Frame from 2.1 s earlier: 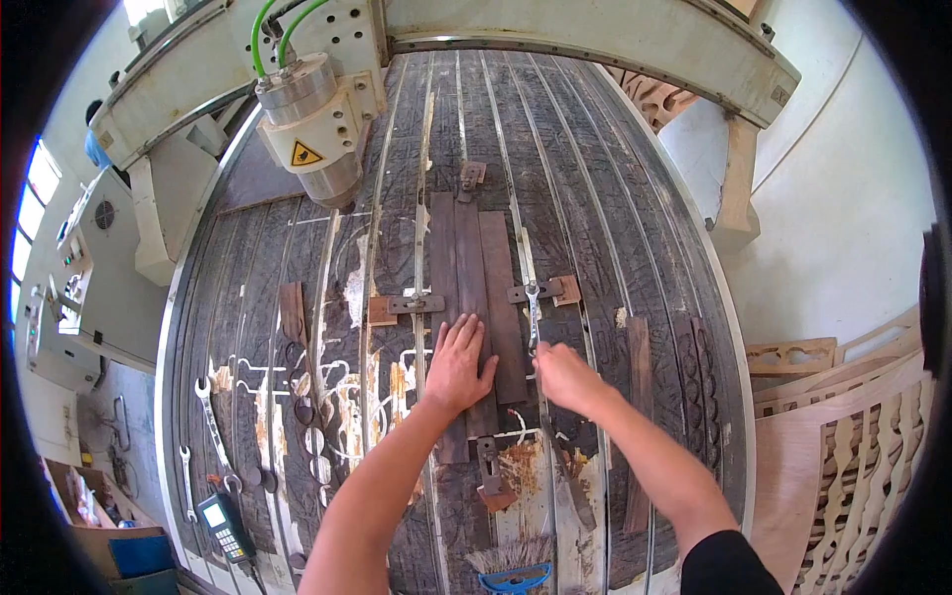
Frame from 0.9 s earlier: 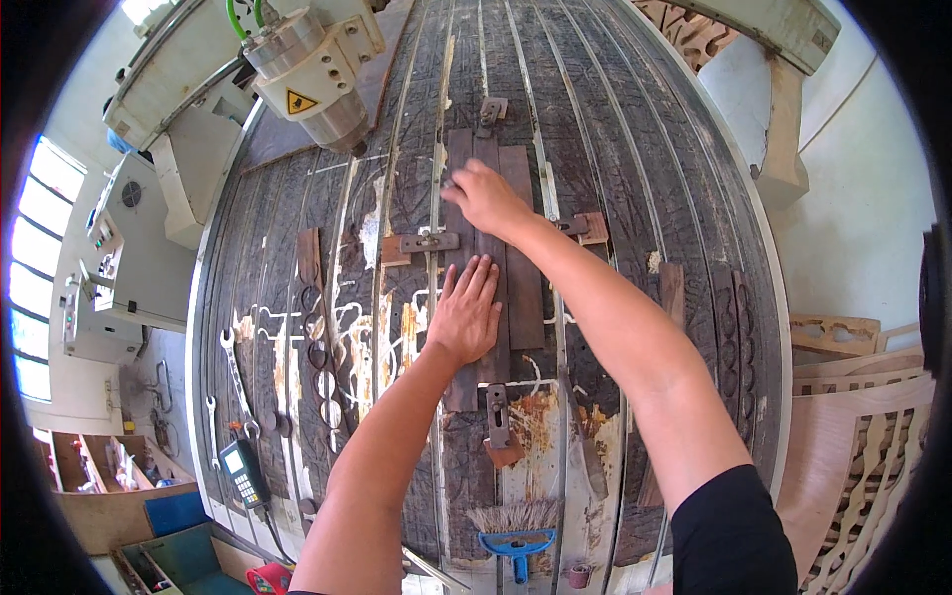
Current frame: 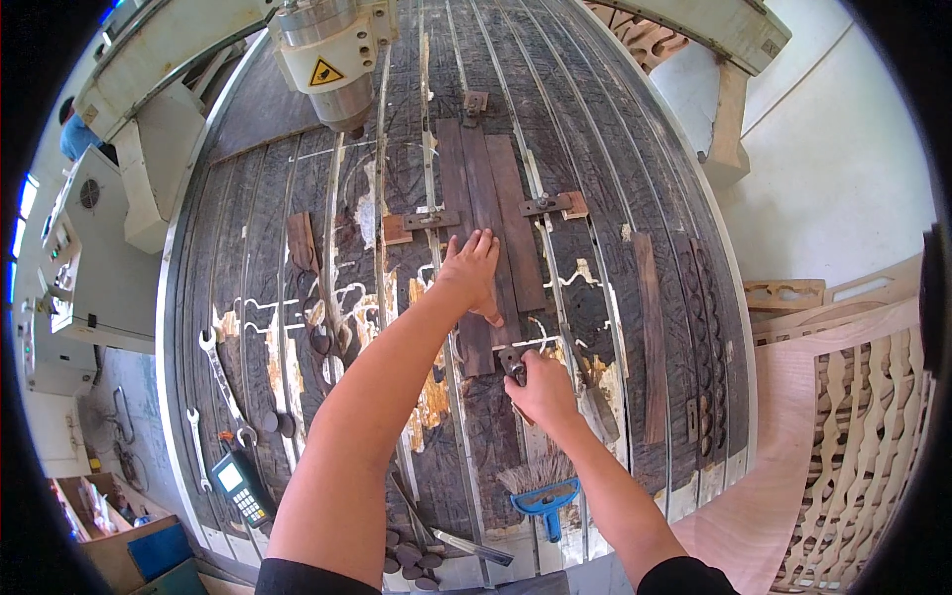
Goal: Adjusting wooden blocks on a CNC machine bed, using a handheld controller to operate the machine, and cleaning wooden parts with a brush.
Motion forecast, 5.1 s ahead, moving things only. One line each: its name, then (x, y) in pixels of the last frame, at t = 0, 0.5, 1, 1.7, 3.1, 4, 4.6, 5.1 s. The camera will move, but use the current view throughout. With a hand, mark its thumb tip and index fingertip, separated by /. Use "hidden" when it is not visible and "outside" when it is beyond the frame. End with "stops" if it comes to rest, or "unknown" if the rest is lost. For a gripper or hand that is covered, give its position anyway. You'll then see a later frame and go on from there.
small silver wrench: hidden hidden hidden (572, 371) (529, 372) (529, 343) (530, 324) (545, 346)
left hand: (495, 326)/(493, 240) (496, 322)/(499, 238) (498, 322)/(498, 238) (491, 322)/(485, 281) (461, 407)/(428, 370) (459, 406)/(435, 371) stops
right hand: (508, 381)/(528, 371) (507, 364)/(527, 361) (519, 415)/(543, 393) (539, 401)/(558, 392) (563, 408)/(559, 396) (440, 373)/(444, 360) (544, 284)/(553, 286) (573, 352)/(588, 353)

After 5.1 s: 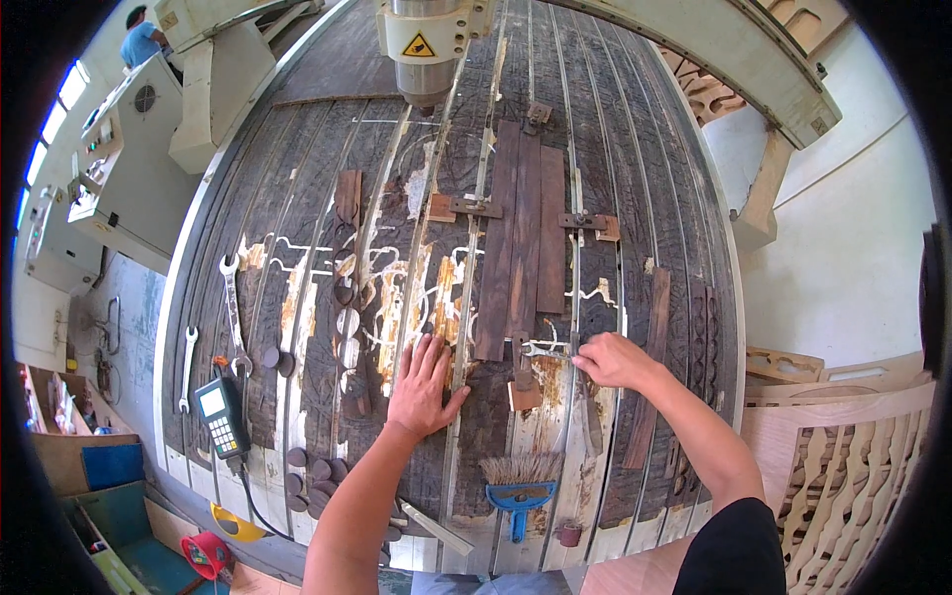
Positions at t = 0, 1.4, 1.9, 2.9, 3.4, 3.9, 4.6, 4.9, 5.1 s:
small silver wrench: (552, 348) (535, 377) (495, 377) (551, 338) (536, 340) (531, 356) (530, 373) (538, 376) (527, 381)
left hand: (463, 388)/(446, 348) (466, 391)/(445, 348) (449, 381)/(435, 347) (436, 367)/(417, 339) unknown
right hand: (577, 360)/(590, 364) (545, 406)/(549, 430) (461, 384)/(453, 404) (573, 340)/(571, 344) (546, 333)/(557, 328) (536, 364)/(557, 371) (541, 394)/(543, 401) (547, 403)/(548, 413) (525, 407)/(527, 422)

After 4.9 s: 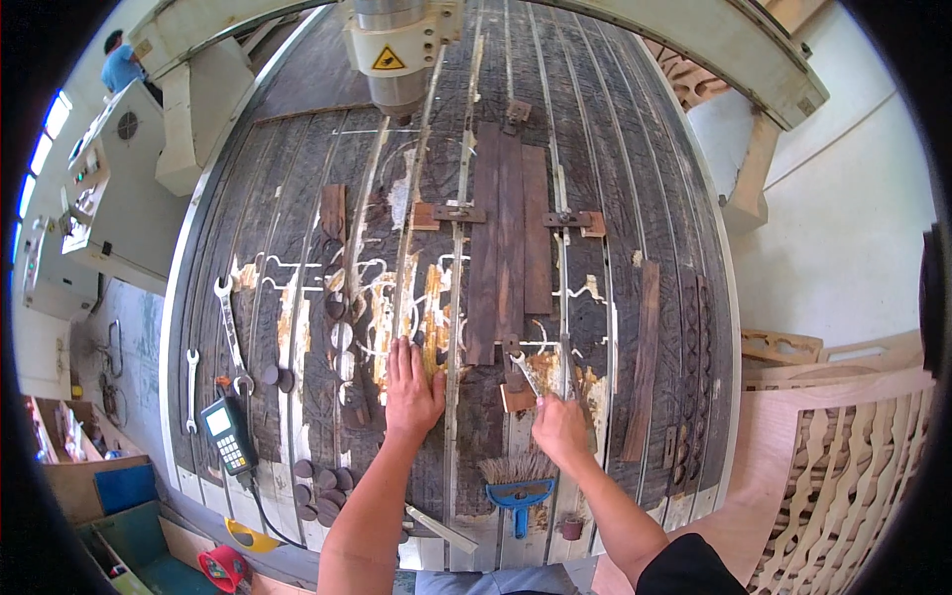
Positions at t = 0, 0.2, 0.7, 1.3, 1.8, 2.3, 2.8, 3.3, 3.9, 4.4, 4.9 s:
small silver wrench: (530, 376) (519, 381) (489, 379) (478, 425) (575, 416) (567, 405) stops
handheld keypad controller: (228, 437) (228, 437) (228, 437) (228, 437) (228, 437) (232, 416) (364, 560) outside outside outside outside
left hand: (436, 373)/(412, 347) (440, 373)/(413, 347) (432, 374)/(408, 348) (430, 367)/(414, 340) (290, 426)/(262, 412) (263, 441)/(243, 433) (360, 549)/(339, 506) (463, 594)/(442, 555) outside/(460, 581) outside outside
right hand: (541, 402)/(542, 411) (519, 407)/(522, 421) (463, 398)/(454, 408) (471, 452)/(470, 463) (573, 469)/(582, 450) (496, 566)/(511, 542) (386, 566)/(427, 524) outside/(508, 565) outside/(521, 576) outside/(481, 592) outside/(482, 590)

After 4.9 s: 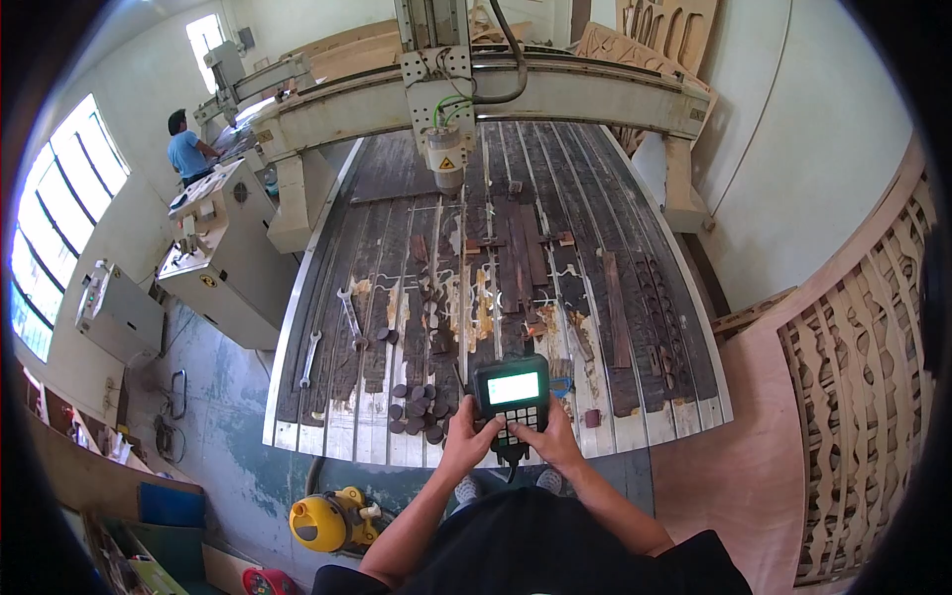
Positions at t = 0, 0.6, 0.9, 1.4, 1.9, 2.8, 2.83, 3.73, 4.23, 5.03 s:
handheld keypad controller: (513, 402) (513, 410) (516, 412) (520, 413) (525, 409) (528, 416) (528, 417) (531, 415) (530, 412) (524, 410)
left hand: (500, 415)/(487, 406) (500, 425)/(489, 412) (502, 428)/(492, 413) (506, 429)/(497, 412) (514, 447)/(499, 409) (514, 458)/(500, 416) (515, 458)/(499, 414) (518, 455)/(504, 412) (517, 454)/(502, 410) (514, 434)/(501, 409)
right hand: (511, 426)/(524, 396) (512, 433)/(524, 404) (514, 435)/(526, 406) (516, 435)/(531, 406) (523, 430)/(536, 403) (525, 438)/(538, 410) (525, 438)/(538, 409) (528, 438)/(542, 409) (526, 436)/(540, 407) (529, 448)/(540, 405)

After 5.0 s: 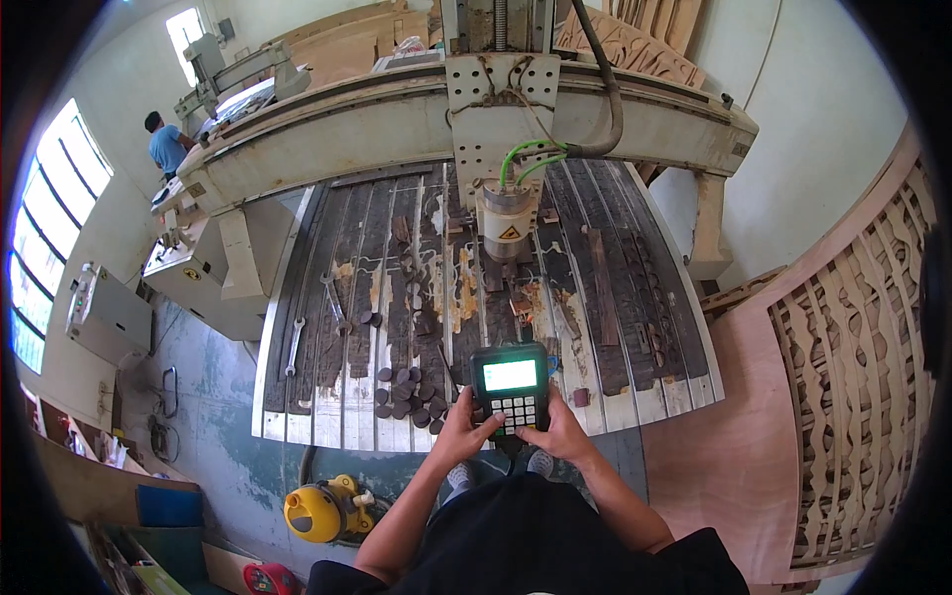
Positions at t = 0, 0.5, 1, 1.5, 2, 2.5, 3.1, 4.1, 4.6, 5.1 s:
left hand: (502, 415)/(488, 390) (497, 405)/(486, 388) (496, 403)/(481, 384) (504, 432)/(483, 382) (504, 432)/(485, 383) (505, 435)/(482, 384) (506, 436)/(477, 385) (505, 430)/(480, 386) stops

